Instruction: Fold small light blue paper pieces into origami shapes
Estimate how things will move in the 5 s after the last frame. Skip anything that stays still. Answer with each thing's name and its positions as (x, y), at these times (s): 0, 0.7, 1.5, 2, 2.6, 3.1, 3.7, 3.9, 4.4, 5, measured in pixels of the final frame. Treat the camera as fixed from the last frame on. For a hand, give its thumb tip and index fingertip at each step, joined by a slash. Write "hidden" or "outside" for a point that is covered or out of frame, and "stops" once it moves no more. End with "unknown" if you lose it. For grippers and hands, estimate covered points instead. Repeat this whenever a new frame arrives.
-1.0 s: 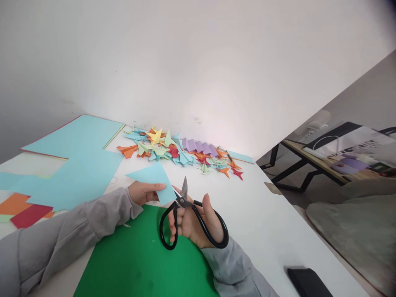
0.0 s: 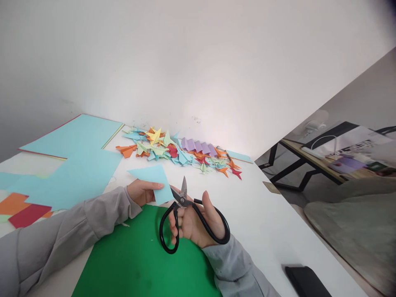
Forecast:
black-handled scissors: (189, 211) (188, 211) (194, 214) (192, 223) (192, 217) (195, 212) (202, 211) (203, 211) (204, 214) (195, 218)
folded light blue paper square: (149, 176) (151, 178) (150, 184) (144, 205) (146, 201) (146, 201) (144, 186) (144, 185) (144, 188) (142, 197)
light blue rectangular paper strip: (163, 195) (167, 201) (168, 196) (164, 211) (167, 206) (166, 206) (163, 186) (162, 184) (162, 187) (162, 202)
left hand: (166, 185)/(174, 183) (168, 192)/(174, 187) (147, 163)/(160, 181) (161, 206)/(164, 212) (163, 200)/(164, 205) (162, 198)/(162, 205) (159, 178)/(155, 190) (159, 177)/(154, 189) (159, 181)/(156, 192) (161, 193)/(157, 203)
right hand: (202, 187)/(167, 187) (197, 193)/(173, 202) (203, 189)/(171, 193) (195, 200)/(166, 207) (202, 191)/(168, 200) (206, 188)/(172, 195) (216, 185)/(178, 190) (216, 185)/(179, 191) (215, 186)/(177, 192) (201, 190)/(172, 199)

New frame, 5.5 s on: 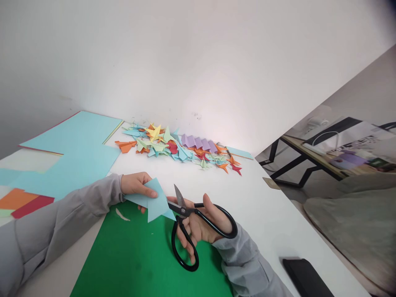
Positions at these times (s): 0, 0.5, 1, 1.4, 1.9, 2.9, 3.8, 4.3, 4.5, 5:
black-handled scissors: (191, 219) (188, 214) (190, 212) (190, 213) (190, 209) (186, 212) (184, 208) (185, 211) (184, 208) (183, 211)
folded light blue paper square: (145, 199) (145, 201) (147, 200) (149, 202) (149, 199) (149, 204) (150, 201) (150, 205) (150, 203) (150, 208)
light blue rectangular paper strip: (161, 205) (168, 208) (171, 206) (171, 208) (172, 205) (171, 214) (171, 209) (171, 216) (171, 213) (170, 221)
left hand: (158, 197)/(158, 205) (163, 200)/(164, 206) (165, 194)/(165, 208) (166, 196)/(164, 211) (165, 192)/(165, 206) (166, 200)/(167, 213) (165, 195)/(167, 208) (167, 201)/(168, 215) (167, 199)/(168, 212) (167, 206)/(167, 220)
right hand: (197, 189)/(165, 201) (196, 187)/(164, 197) (200, 185)/(167, 194) (200, 184)/(166, 198) (203, 183)/(168, 192) (198, 187)/(165, 195) (199, 182)/(165, 186) (197, 185)/(164, 192) (199, 186)/(165, 189) (197, 189)/(163, 196)

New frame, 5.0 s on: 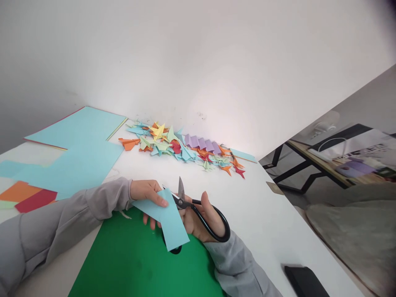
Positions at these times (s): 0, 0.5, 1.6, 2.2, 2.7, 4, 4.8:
black-handled scissors: (186, 212) (206, 191) (223, 192) stops
folded light blue paper square: (152, 207) (153, 199) (157, 194) (181, 179) (179, 176) (178, 178) (170, 189)
light blue rectangular paper strip: (173, 221) (175, 207) (175, 198) (150, 196) (88, 186) stops
left hand: (170, 205)/(169, 220) (169, 196)/(168, 208) (172, 196)/(173, 194) (150, 196)/(147, 195) unknown
right hand: (201, 190)/(165, 196) (213, 180)/(197, 176) (187, 192)/(183, 193) (199, 185)/(195, 192) (198, 185)/(197, 192) (198, 186)/(196, 178) (184, 197)/(179, 192)

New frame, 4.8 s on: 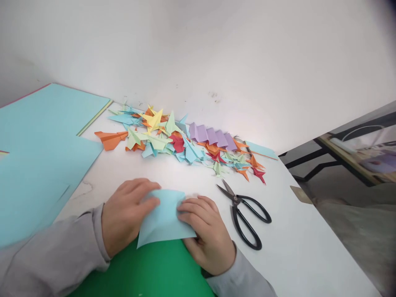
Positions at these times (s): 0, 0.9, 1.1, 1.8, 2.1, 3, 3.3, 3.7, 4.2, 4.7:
folded light blue paper square: (166, 216) (169, 207) (168, 207) (173, 209) (174, 210) (174, 217) stops
left hand: (146, 203)/(155, 205) (155, 209)/(150, 219) (154, 205)/(145, 209) (177, 258)/(178, 221) (158, 246)/(172, 224) (158, 236)/(166, 231) (156, 239)/(164, 232) (159, 239)/(166, 230) (158, 240)/(168, 231) (159, 233)/(168, 228)
right hand: (186, 227)/(178, 221) (182, 207)/(190, 216) (184, 206)/(190, 201) (188, 210)/(196, 197) (191, 212)/(198, 199) (193, 216)/(189, 208) (196, 220)/(189, 204) (195, 219)/(189, 204) (195, 218)/(189, 203) (193, 222)/(189, 204)

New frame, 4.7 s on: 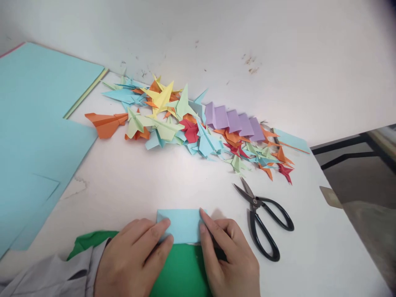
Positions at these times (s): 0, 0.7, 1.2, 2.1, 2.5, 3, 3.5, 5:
right hand: (204, 231)/(200, 210) (202, 231)/(199, 211) (206, 229)/(200, 208) (208, 228)/(200, 210) (208, 226)/(200, 210) (210, 227)/(202, 213) (210, 226)/(203, 218) (210, 225)/(202, 219)

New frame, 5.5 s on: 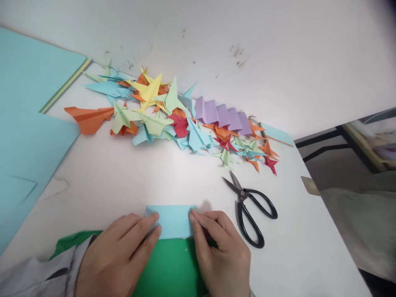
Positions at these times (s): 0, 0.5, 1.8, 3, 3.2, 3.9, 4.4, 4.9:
folded light blue paper square: (171, 221) (170, 223) (172, 220) (169, 220) (172, 221) (167, 232) (168, 237) (165, 230)
left hand: (146, 247)/(161, 232) (149, 242)/(161, 231) (170, 269)/(176, 233) (164, 285)/(177, 234) (161, 295)/(176, 234) (147, 268)/(162, 245) (130, 266)/(149, 257) (149, 245)/(144, 236)
right hand: (196, 219)/(189, 215) (193, 222)/(190, 214) (184, 230)/(185, 215) (184, 231)/(184, 218) (182, 228)/(186, 216) (180, 254)/(171, 238) (197, 265)/(188, 255) (172, 249)/(176, 235)

